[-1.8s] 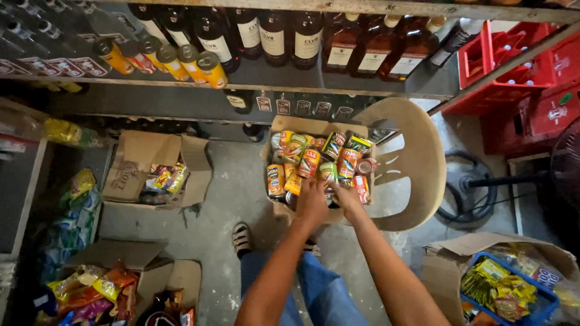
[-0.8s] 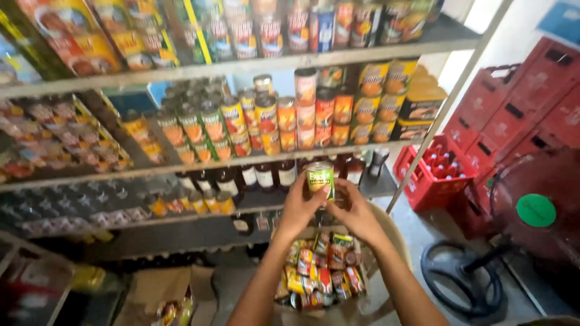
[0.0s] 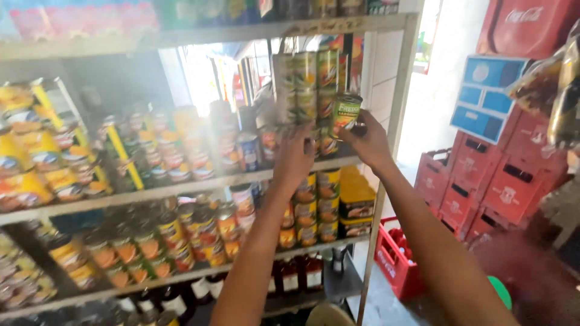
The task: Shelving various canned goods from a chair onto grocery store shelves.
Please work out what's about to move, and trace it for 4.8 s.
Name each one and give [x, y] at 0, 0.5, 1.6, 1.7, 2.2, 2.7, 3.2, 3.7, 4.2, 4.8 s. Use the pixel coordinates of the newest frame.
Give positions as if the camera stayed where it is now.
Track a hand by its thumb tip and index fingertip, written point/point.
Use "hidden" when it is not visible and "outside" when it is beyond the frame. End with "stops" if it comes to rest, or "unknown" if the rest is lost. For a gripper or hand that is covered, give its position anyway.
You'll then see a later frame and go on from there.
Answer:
green Fresca can: [345, 115] [328, 104] [334, 106] [334, 106] [334, 106] [334, 106] hidden hidden hidden hidden
left hand: [311, 142]/[310, 119] [331, 132]/[309, 120] [326, 140]/[313, 123] [323, 143]/[314, 124] [319, 148]/[309, 118] [296, 196]/[292, 178] [267, 325]/[263, 309] outside outside outside
right hand: [336, 130]/[348, 112] [320, 118]/[332, 105] [332, 144]/[334, 124] [324, 142]/[329, 130] [327, 144]/[336, 131] [317, 188]/[320, 174] [267, 318]/[262, 308] outside outside outside

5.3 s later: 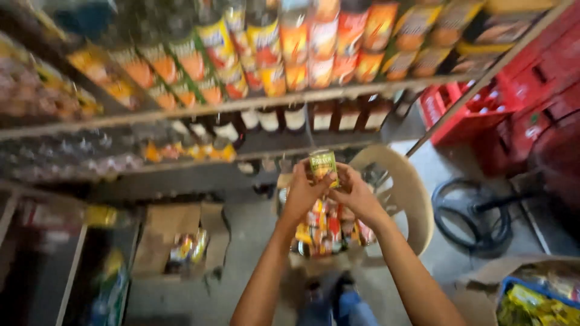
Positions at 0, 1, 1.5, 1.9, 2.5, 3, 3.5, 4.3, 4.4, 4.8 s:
green Fresca can: [324, 168] outside outside outside outside outside outside outside outside outside
left hand: [333, 175]/[316, 161] outside outside outside outside outside outside outside outside outside
right hand: [327, 191]/[329, 165] outside outside outside outside outside outside outside outside outside

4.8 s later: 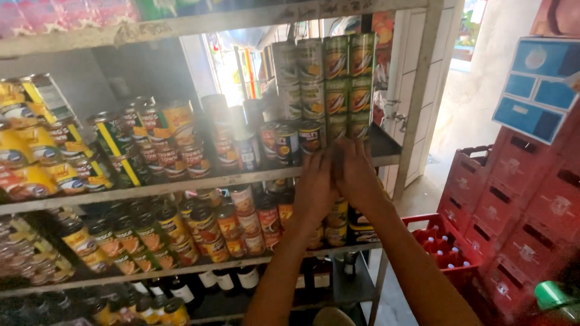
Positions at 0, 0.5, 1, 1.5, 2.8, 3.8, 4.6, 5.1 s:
black Family's sardines can: [287, 145] [287, 145] [288, 146] [299, 114] [316, 109] [323, 108] [348, 104] [350, 104]
black Family's sardines can: [311, 138] [311, 138] [311, 138] [323, 149] [316, 142] [324, 140] [348, 137] [350, 136]
left hand: [340, 184]/[330, 152] [290, 176]/[284, 138] [293, 158]/[281, 139] [313, 119]/[294, 109] [326, 160]/[310, 138] [329, 162]/[317, 148] [350, 153]/[340, 139] [353, 152]/[344, 139]
right hand: [337, 164]/[341, 138] [315, 173]/[319, 144] [332, 151]/[333, 124] [311, 148]/[330, 100] [319, 145]/[323, 130] [332, 151]/[329, 131] [359, 154]/[357, 126] [358, 153]/[356, 124]

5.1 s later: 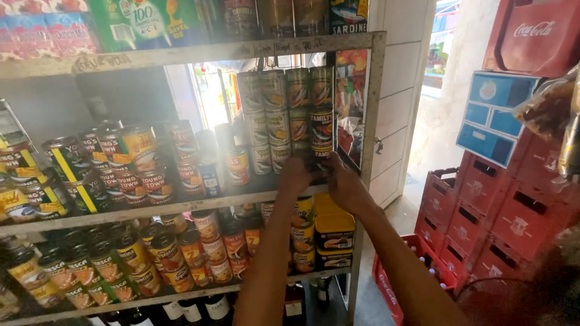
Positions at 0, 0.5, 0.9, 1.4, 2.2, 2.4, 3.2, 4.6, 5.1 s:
black Family's sardines can: [322, 128] [346, 115] stops
black Family's sardines can: [323, 159] [343, 152] stops
red and yellow 555 can: hidden hidden hidden hidden outside outside outside [306, 154] [315, 159]
left hand: [327, 175]/[318, 161] [296, 209]/[286, 187] [248, 313]/[247, 289] outside outside outside outside [325, 166]/[289, 138] [326, 178]/[298, 155]
right hand: [332, 175]/[329, 147] [280, 231]/[288, 187] outside/[241, 290] outside outside outside outside [325, 191]/[330, 155] [337, 187]/[330, 160]

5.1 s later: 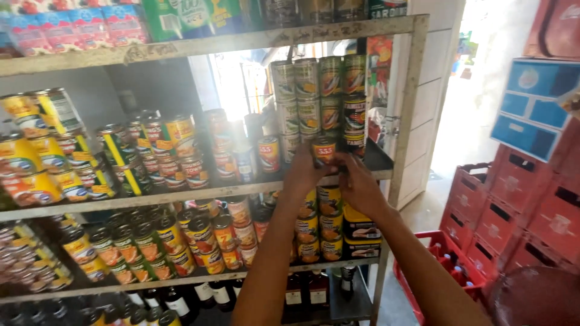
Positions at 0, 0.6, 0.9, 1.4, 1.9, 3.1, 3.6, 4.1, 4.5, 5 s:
red and yellow 555 can: [268, 154] [273, 139] [283, 122] [323, 118] [316, 123] [321, 117] stops
left hand: [334, 169]/[310, 149] [285, 145]/[287, 133] [297, 127]/[286, 113] [317, 132]/[310, 117] [323, 149]/[317, 137] [334, 152]/[325, 138] [329, 159]/[307, 129] [287, 285]/[282, 269] outside outside
right hand: [342, 176]/[336, 153] [296, 164]/[291, 143] [298, 157]/[306, 123] [320, 129]/[336, 105] [316, 136]/[330, 114] [342, 155]/[360, 137] [342, 162]/[365, 136] [288, 293]/[284, 267] outside outside

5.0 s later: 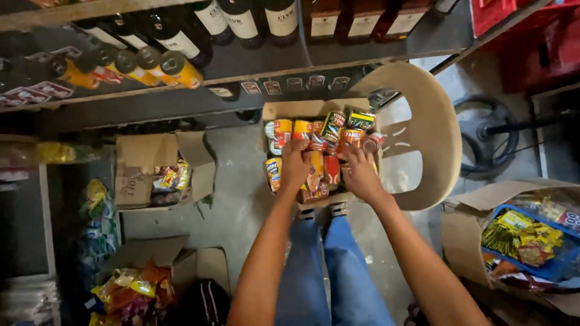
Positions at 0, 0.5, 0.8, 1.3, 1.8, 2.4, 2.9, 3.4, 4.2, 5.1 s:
red and yellow 555 can: [282, 132] [282, 142] [283, 139] [340, 165] outside hidden hidden hidden hidden hidden
left hand: [307, 154]/[306, 141] [291, 151]/[271, 137] [288, 150]/[278, 132] [346, 176]/[328, 95] outside unknown
right hand: [346, 170]/[344, 153] [306, 174]/[301, 155] [301, 168]/[308, 146] [341, 187]/[359, 143] outside unknown

